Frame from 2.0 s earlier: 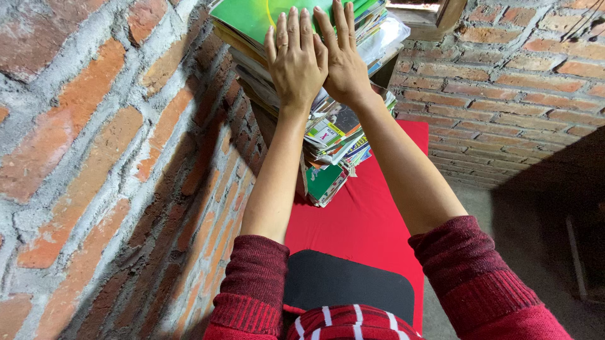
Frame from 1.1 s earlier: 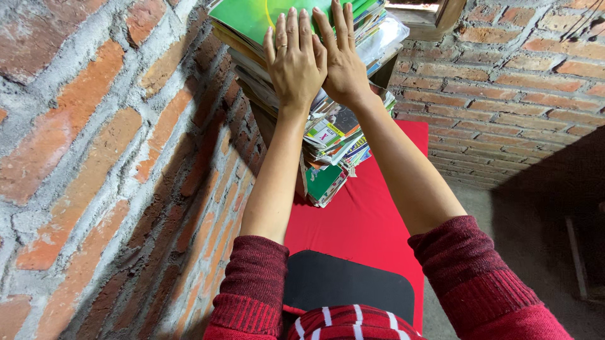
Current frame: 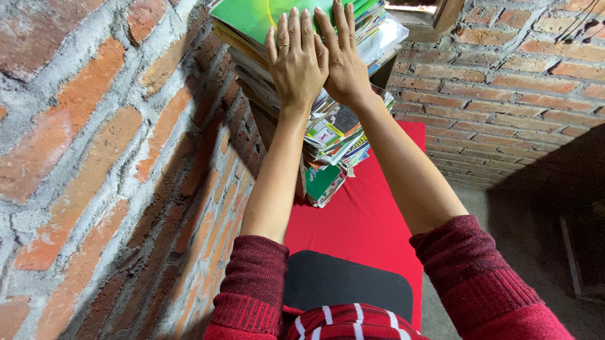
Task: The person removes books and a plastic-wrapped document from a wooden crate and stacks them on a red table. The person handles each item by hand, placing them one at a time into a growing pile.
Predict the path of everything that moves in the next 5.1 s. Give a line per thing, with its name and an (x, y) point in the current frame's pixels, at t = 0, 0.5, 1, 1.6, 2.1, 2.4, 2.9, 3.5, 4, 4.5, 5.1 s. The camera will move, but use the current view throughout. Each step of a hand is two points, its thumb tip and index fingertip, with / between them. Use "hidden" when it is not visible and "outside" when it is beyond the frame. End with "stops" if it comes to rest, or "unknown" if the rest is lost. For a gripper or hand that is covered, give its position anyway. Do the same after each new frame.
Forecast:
bundle of workbooks with colorful letters cover and green back: (279, 9) (279, 9) (279, 9) (279, 9) (279, 9) (279, 9) outside outside outside (309, 3) (344, 14)
left hand: (316, 37)/(303, 11) (317, 44)/(303, 11) (321, 35)/(305, 16) (312, 50)/(304, 17) (301, 39)/(304, 13) (304, 36)/(303, 13) (293, 33)/outside (288, 32)/(297, 1) (299, 45)/(302, 27) (326, 59)/(317, 44) (289, 47)/(295, 32)
right hand: (317, 46)/(319, 12) (319, 48)/(320, 12) (334, 46)/(322, 4) (333, 24)/(320, 5) (335, 24)/(322, 4) (336, 25)/(323, 7) (334, 21)/(325, 1) (324, 12)/outside (322, 13)/outside (348, 12)/outside (357, 30)/(360, 7)

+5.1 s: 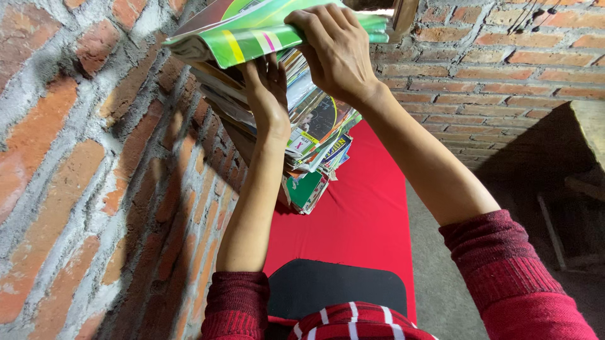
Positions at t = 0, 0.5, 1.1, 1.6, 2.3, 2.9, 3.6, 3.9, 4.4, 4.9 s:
bundle of workbooks with colorful letters cover and green back: (274, 28) (290, 32) (343, 87) (356, 120) (360, 190) (344, 225) (335, 251) (328, 255) (337, 254) (342, 257)
left hand: (240, 63)/(246, 46) (247, 60)/(261, 39) (284, 98)/(297, 91) (312, 140)/(310, 125) (332, 199)/(326, 190) (323, 225)/(317, 218) (317, 251)/(311, 246) (313, 253)/(307, 250) (321, 249)/(317, 247) (325, 253)/(320, 249)
right hand: (297, 41)/(295, 19) (349, 39)/(358, 21) (397, 88)/(394, 82) (405, 121)/(401, 117) (395, 189)/(398, 183) (370, 218)/(368, 216) (358, 243)/(357, 242) (351, 246)/(352, 249) (357, 244)/(360, 243) (364, 250)/(367, 247)

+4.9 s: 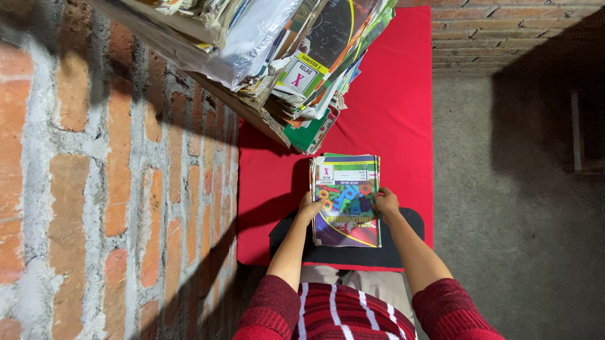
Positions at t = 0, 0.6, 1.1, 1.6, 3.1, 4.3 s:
bundle of workbooks with colorful letters cover and green back: (346, 200) (350, 199) (371, 184) (375, 185) (361, 220) (361, 220)
left hand: (327, 197)/(321, 192) (328, 197)/(323, 187) (348, 186)/(345, 175) (352, 186)/(346, 170) (231, 110)/(214, 92) outside
right hand: (372, 193)/(376, 188) (379, 198)/(382, 188) (399, 184)/(405, 174) (403, 185)/(410, 173) (358, 126)/(363, 111) outside

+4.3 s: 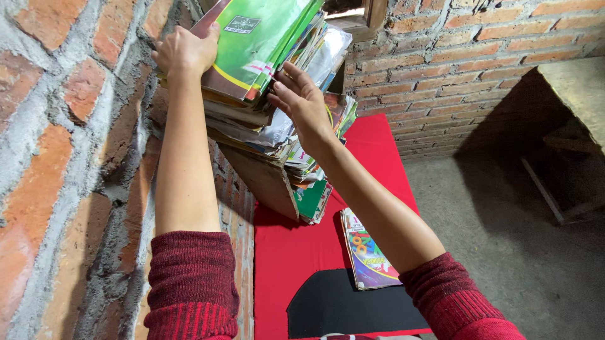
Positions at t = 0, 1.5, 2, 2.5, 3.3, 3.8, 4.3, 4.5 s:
bundle of green and brown workbooks with logo: (251, 38) (256, 45) (261, 53) (272, 64) (299, 99) (329, 125) (367, 161) (371, 176)
left hand: (216, 26)/(184, 37) (222, 35)/(184, 46) (228, 42)/(198, 56) (231, 55)/(194, 65) (255, 112)/(238, 117) (304, 138)/(280, 129) (349, 200)/(316, 177) (359, 219)/(326, 197)
right hand: (279, 85)/(285, 64) (284, 67)/(296, 69) (289, 70)/(287, 76) (292, 90)/(293, 83) (339, 131)/(337, 107) (370, 159)/(369, 122) (409, 206)/(414, 152) (414, 225)/(414, 176)

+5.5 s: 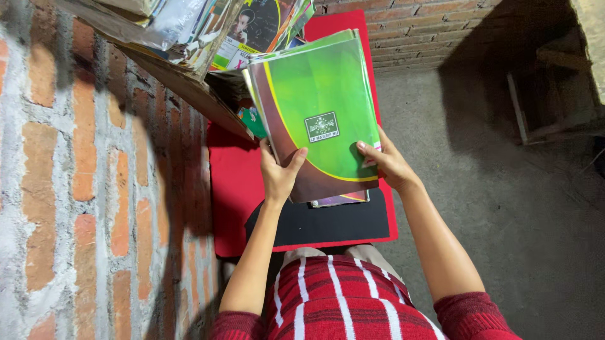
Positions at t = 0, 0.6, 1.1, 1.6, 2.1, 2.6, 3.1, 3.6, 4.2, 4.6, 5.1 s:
bundle of green and brown workbooks with logo: (317, 118) (342, 158) (335, 156) (338, 159) (340, 158) (341, 157) (340, 158) (342, 159) (340, 164) (339, 167) (328, 170)
left hand: (304, 150)/(281, 135) (327, 170)/(313, 162) (321, 166)/(303, 161) (321, 168)/(308, 166) (324, 169)/(315, 166) (328, 168)/(315, 163) (326, 171)/(314, 164) (331, 172)/(308, 162) (332, 172)/(312, 166) (316, 162)/(309, 157) (192, 25)/outside
right hand: (359, 146)/(362, 124) (368, 174)/(369, 164) (357, 168)/(359, 160) (356, 170)/(359, 165) (359, 171)/(361, 167) (358, 170)/(364, 168) (356, 172)/(370, 170) (361, 175)/(373, 168) (364, 171)/(372, 163) (362, 160)/(367, 152) (310, 60)/(308, 47)

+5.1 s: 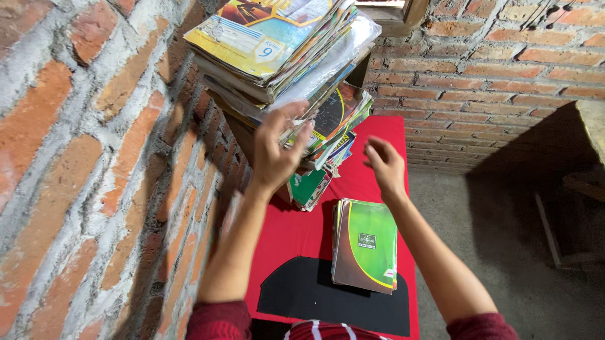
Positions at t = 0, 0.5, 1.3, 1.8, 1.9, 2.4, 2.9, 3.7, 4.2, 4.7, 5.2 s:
bundle of workbooks with yellow and blue cover: (263, 26) (263, 26) (275, 11) (275, 10) (276, 11) (276, 11) (280, 11) (283, 16) (282, 13) stops
left hand: (309, 125)/(306, 106) (244, 8)/(241, 6) outside/(224, 20) outside/(223, 18) outside/(223, 20) outside/(223, 24) outside/(226, 19) outside/(226, 18) outside/(232, 20) stops
right hand: (370, 150)/(369, 140) (316, 67)/(315, 55) (300, 63)/(301, 65) (291, 60)/(288, 61) (290, 61)/(289, 61) (287, 61)/(287, 65) (286, 58)/(289, 67) (286, 56)/(284, 65) (283, 53)/(283, 63) (282, 52)/(292, 59) (280, 48)/(289, 48)

